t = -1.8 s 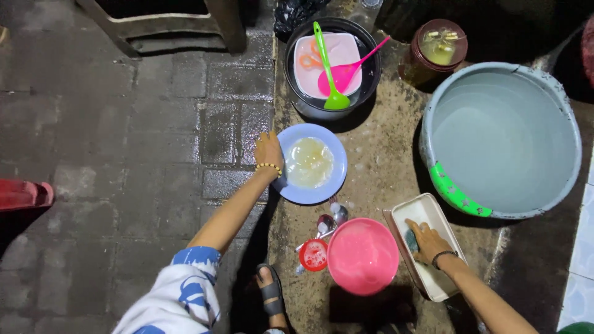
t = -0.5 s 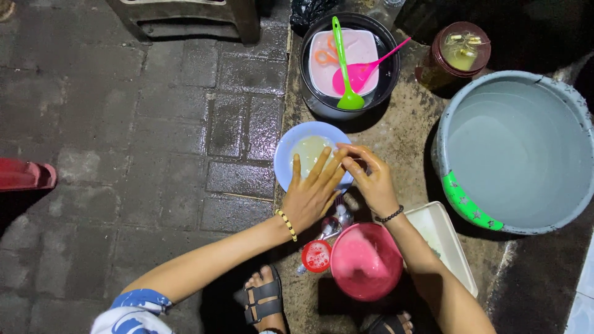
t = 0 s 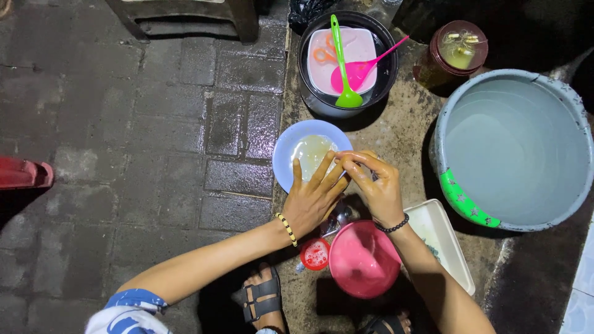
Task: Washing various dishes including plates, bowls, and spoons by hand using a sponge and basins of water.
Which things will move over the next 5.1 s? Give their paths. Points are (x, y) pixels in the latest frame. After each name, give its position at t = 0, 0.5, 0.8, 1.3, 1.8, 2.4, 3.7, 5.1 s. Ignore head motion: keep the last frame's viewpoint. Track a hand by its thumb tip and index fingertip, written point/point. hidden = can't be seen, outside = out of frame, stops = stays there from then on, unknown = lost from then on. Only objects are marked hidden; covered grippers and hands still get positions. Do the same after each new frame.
light blue plastic plate: (312, 159) (312, 159) (312, 159) (315, 160) (316, 163) (305, 176) (322, 175) (337, 168)
green scouring sponge: (431, 250) (431, 250) (431, 250) (431, 250) (431, 250) (431, 250) (313, 130) (335, 120)
left hand: (337, 192)/(349, 169) (334, 194)/(355, 170) (329, 192)/(345, 160) (298, 175)/(279, 147) (296, 174)/(277, 145) (283, 184)/(275, 175) (291, 174)/(297, 153) (308, 178)/(312, 161)
right hand: (344, 163)/(339, 159) (352, 163)/(341, 159) (360, 152)/(344, 146) (343, 170)/(356, 160) (343, 169)/(358, 161) (336, 192)/(338, 191) (312, 130)/(305, 122) (324, 122)/(327, 116)

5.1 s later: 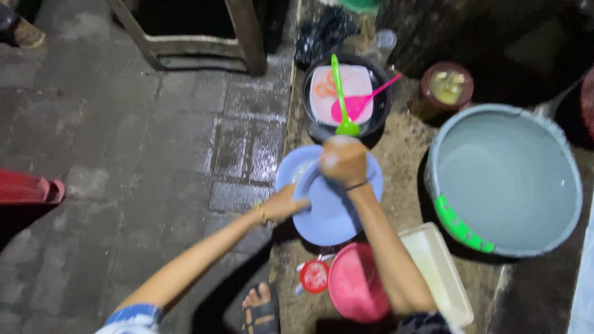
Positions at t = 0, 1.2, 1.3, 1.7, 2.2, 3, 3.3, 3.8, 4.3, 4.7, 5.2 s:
light blue plastic plate: (336, 197) (310, 169) (315, 167) (334, 172) (325, 185) (310, 172) (334, 180) (385, 187) (385, 178) stops
light blue plastic plate: (297, 170) (297, 170) (297, 170) (297, 170) (297, 170) (297, 170) (297, 170) (297, 170) (297, 170) (319, 193) (308, 197)
green scouring sponge: (334, 153) (331, 202) (350, 200) (382, 156) (318, 183) (351, 183) (344, 173) (366, 200) (380, 217) (425, 254) (424, 258)
left hand: (309, 205)/(312, 190) (270, 156)/(279, 161) (276, 148)/(286, 149) (311, 174)/(311, 163) (301, 172)/(304, 165) (275, 161)/(279, 159) (314, 178)/(319, 175) (361, 214)/(373, 200) (287, 194)/(269, 179) (286, 195)/(274, 187) (281, 192)/(279, 172)
right hand: (324, 154)/(327, 149) (333, 219)/(320, 195) (338, 209)/(335, 188) (363, 153)/(382, 140) (316, 176)/(316, 163) (345, 175)/(345, 165) (336, 167)/(339, 157) (408, 198)/(411, 205) (396, 195)/(383, 204) (418, 243)/(435, 243) (418, 259)/(435, 248)

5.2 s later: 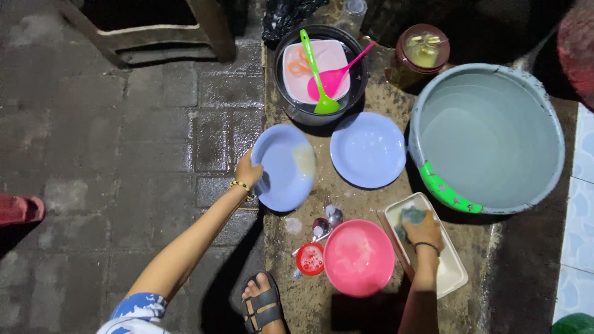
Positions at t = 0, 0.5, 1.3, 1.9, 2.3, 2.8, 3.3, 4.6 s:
light blue plastic plate: (283, 168) (292, 185) (297, 194) (295, 180) (296, 185) (294, 155) (296, 154) (296, 137)
green scouring sponge: (410, 220) (293, 157) (278, 168) (314, 138) (311, 144) (311, 138) (284, 179) (283, 157)
left hand: (262, 170)/(259, 151) (277, 188)/(279, 163) (276, 196)/(282, 182) (282, 192)/(286, 170) (282, 188)/(287, 173) (274, 159)/(276, 158) (269, 160)/(272, 161) (277, 169)/(281, 150)
right hand: (404, 222)/(420, 210) (286, 147)/(290, 123) (296, 140)/(302, 131) (307, 130)/(311, 122) (301, 140)/(307, 130) (298, 138)/(312, 117) (281, 175)/(277, 155) (280, 149)/(277, 129)

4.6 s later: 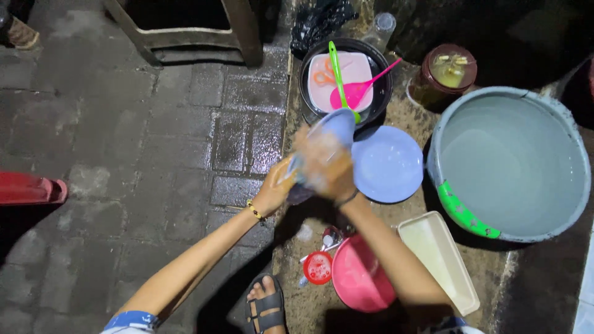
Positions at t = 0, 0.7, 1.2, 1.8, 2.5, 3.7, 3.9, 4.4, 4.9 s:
light blue plastic plate: (322, 148) (310, 154) (321, 169) (382, 188) (388, 168) stops
green scouring sponge: (308, 167) (311, 191) (321, 183) (434, 242) (430, 269) (339, 153) (318, 165) (305, 167) (305, 173)
green plastic ladle: (341, 87) (341, 87) (341, 87) (341, 87) (337, 94) (298, 174) (294, 178) (287, 210) (301, 168)
left hand: (299, 178)/(305, 160) (270, 149)/(284, 144) (299, 158)/(308, 155) (374, 213)/(383, 214) (345, 110)/(351, 106) (297, 178)/(294, 186) (302, 180)/(299, 177) (301, 200)/(299, 204) (298, 156)/(307, 153)
right hand: (306, 159)/(305, 139) (300, 192)/(297, 177) (317, 175)/(319, 158) (443, 226)/(439, 224) (419, 279)/(433, 256) (342, 143)/(349, 142) (321, 168)/(328, 151) (310, 173)/(308, 172) (301, 169)/(309, 164)

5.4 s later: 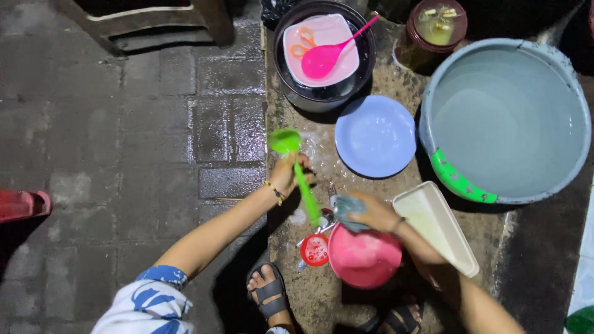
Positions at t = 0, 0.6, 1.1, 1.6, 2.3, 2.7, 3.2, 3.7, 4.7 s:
green scouring sponge: (349, 212) (418, 225) (426, 249) (407, 180) (299, 151) (309, 151) (293, 152) (329, 145) (420, 239)
green plastic ladle: (297, 172) (302, 211) stops
pink plastic serving spoon: (334, 52) (334, 52) (311, 65) (315, 99) (292, 154) (292, 164) (295, 186) (305, 196) (312, 222)
left hand: (291, 151)/(298, 159) (330, 81)/(336, 74) (315, 62)/(314, 55) (314, 110)/(307, 107) (294, 168)/(290, 165) (291, 175)/(286, 170) (293, 177)/(298, 188) (300, 195)/(302, 211) (323, 74)/(334, 63)
right hand: (346, 220)/(346, 198) (416, 239)/(416, 214) (426, 253)/(432, 242) (399, 187)/(414, 159) (308, 162)/(302, 146) (309, 164)/(306, 148) (296, 151)/(298, 143) (326, 142)/(333, 137) (413, 244)/(422, 217)

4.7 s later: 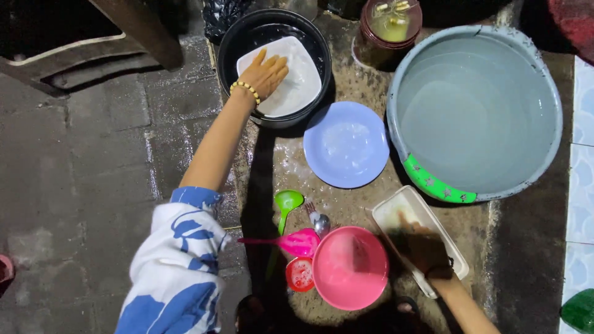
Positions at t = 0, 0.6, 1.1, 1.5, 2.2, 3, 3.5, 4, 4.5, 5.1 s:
green scouring sponge: (400, 238) (402, 237) (402, 241) (402, 243) (416, 243) (256, 167) (281, 144) (266, 157) (275, 149) (283, 149)
clear round plastic lid: hidden hidden hidden hidden (260, 78) (272, 185) (266, 172) (272, 179) (271, 173) (276, 179)
white square dish: (280, 77) (279, 73) (274, 74) (267, 66) stops
left hand: (276, 80)/(285, 66) (282, 81)/(252, 57) (271, 76)/(263, 84) (292, 70)/(304, 49) (261, 54)/(262, 50) (247, 163)/(254, 152) (244, 172)/(251, 161) (257, 169)/(261, 157) (240, 158)/(254, 154) (250, 165)/(262, 161)
right hand: (394, 244)/(399, 215) (399, 248)/(404, 228) (396, 251)/(403, 230) (394, 249)/(405, 231) (415, 257)/(416, 245) (243, 160)/(242, 155) (280, 119)/(281, 119) (265, 137)/(272, 141) (267, 138)/(274, 128) (274, 148)/(276, 138)

